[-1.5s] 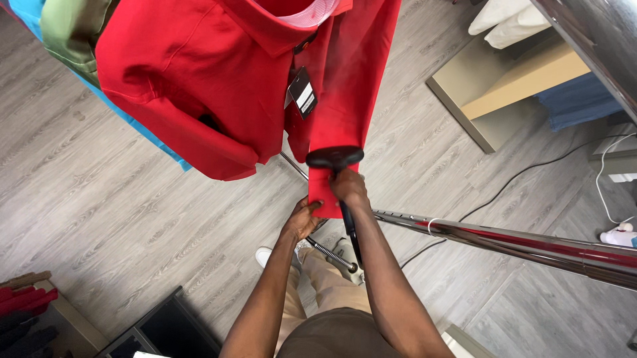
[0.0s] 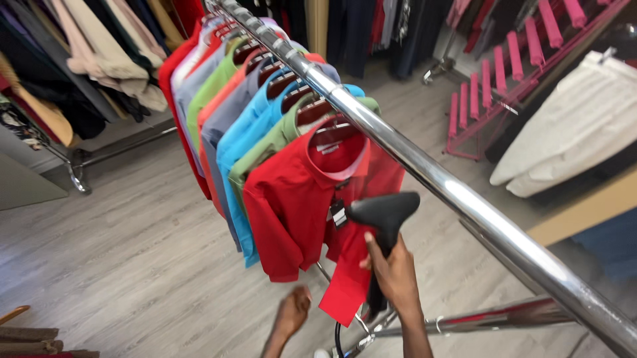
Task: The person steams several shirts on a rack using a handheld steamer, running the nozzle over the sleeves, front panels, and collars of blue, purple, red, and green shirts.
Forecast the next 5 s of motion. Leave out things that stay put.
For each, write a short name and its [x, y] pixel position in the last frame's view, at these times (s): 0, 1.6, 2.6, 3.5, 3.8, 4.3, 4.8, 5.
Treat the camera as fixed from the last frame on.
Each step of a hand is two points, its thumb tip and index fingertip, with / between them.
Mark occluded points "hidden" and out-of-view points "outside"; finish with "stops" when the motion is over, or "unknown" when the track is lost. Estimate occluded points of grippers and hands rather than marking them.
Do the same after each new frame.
black handheld steamer nozzle: [384, 219] [435, 314] [314, 193] [296, 160] [283, 167] [252, 192] [219, 226] [207, 240]
olive green shirt with tag: [269, 149] [269, 149] [278, 204] [290, 193] [283, 196] [272, 206] [258, 218] [249, 222]
left hand: [302, 299]/[308, 300] [357, 263]/[369, 257] [249, 218]/[239, 223] [228, 287]/[224, 290] [213, 313]/[213, 318] [185, 311]/[183, 318] [160, 338]/[157, 351] [150, 344]/[152, 357]
right hand: [367, 236]/[371, 237] [419, 345]/[379, 325] [325, 211]/[302, 222] [303, 171]/[287, 188] [287, 175]/[274, 194] [254, 200]/[245, 219] [221, 231]/[216, 251] [210, 246]/[205, 266]

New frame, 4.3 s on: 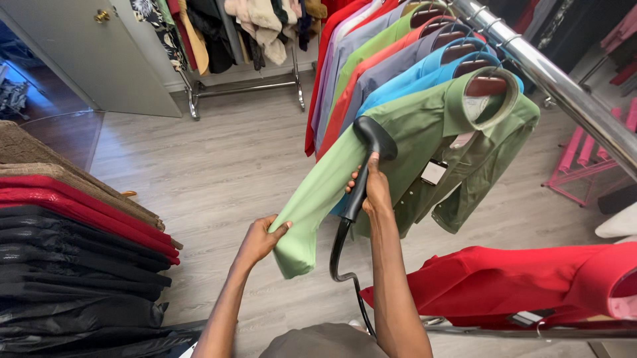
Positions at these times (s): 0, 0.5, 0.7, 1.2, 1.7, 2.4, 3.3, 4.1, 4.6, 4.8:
black handheld steamer nozzle: [374, 146] [335, 167] [321, 176] [300, 203] [283, 223] [264, 235] [351, 177] [413, 153] [422, 147] [410, 140]
olive green shirt with tag: [418, 154] [407, 159] [401, 159] [403, 162] [399, 162] [415, 160] [398, 162] [439, 149] [412, 140] [415, 137]
left hand: [291, 226]/[287, 232] [264, 240]/[259, 250] [256, 242]/[253, 253] [255, 276]/[257, 275] [244, 272]/[248, 265] [234, 285]/[237, 270] [205, 286]/[203, 282] [371, 215]/[374, 207] [389, 177]/[364, 171] [377, 169]/[358, 170]
right hand: [375, 154]/[358, 169] [336, 172]/[324, 188] [322, 181]/[311, 198] [304, 207]/[293, 224] [286, 227]/[279, 245] [266, 239]/[265, 259] [354, 184]/[344, 202] [413, 167]/[403, 180] [421, 161]/[409, 175] [409, 154]/[399, 169]

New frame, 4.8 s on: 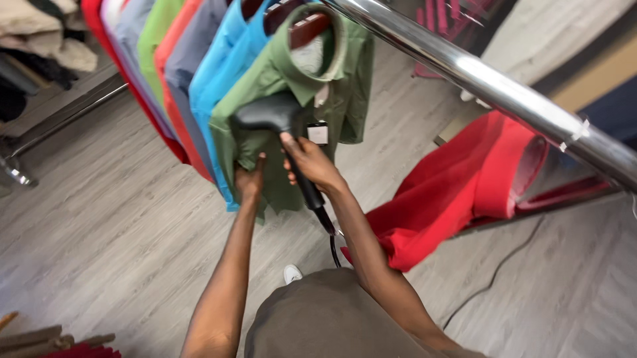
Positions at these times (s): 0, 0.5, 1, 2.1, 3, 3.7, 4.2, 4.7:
black handheld steamer nozzle: [277, 117] [271, 117] [286, 138] [306, 204] [310, 227] [308, 242] [307, 244] [301, 190]
olive green shirt with tag: [284, 104] [290, 113] [290, 127] [292, 156] [290, 183] [291, 193] [287, 183] [278, 149]
left hand: [267, 152]/[250, 160] [274, 185]/[270, 185] [296, 209]/[293, 203] [316, 248]/[316, 246] [304, 257]/[306, 257] [306, 271]/[303, 270] [298, 295]/[291, 287] [268, 298]/[273, 300]
right hand: [283, 135]/[283, 151] [278, 133]/[278, 149] [288, 150]/[291, 166] [309, 214]/[314, 225] [314, 235]/[321, 244] [312, 250]/[320, 259] [312, 252]/[319, 261] [307, 203]/[310, 214]

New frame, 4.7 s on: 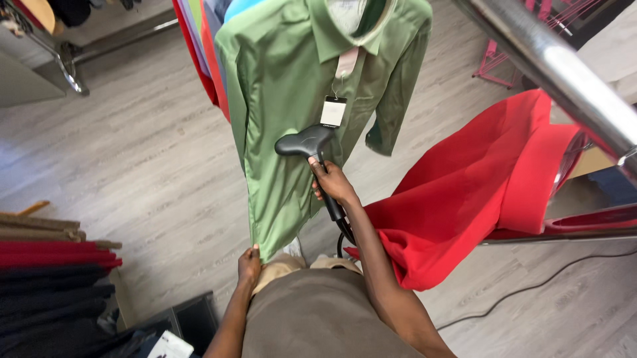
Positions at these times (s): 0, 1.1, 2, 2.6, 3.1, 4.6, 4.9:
black handheld steamer nozzle: [310, 145] [384, 107] [363, 56] [337, 82] [341, 85] [345, 120] [373, 95]
olive green shirt with tag: [304, 104] [337, 78] [306, 63] [301, 52] [286, 58] [289, 73] [299, 79]
left hand: [256, 246]/[261, 250] [309, 115]/[313, 101] [242, 14]/outside [243, 24]/[233, 37] [308, 69]/[304, 51] [298, 92]/[300, 81] [292, 93]/[291, 83]
right hand: [312, 159]/[313, 173] [384, 127]/[378, 141] [365, 74]/[357, 91] [340, 94]/[336, 109] [338, 99]/[336, 116] [342, 124]/[340, 138] [366, 93]/[364, 110]

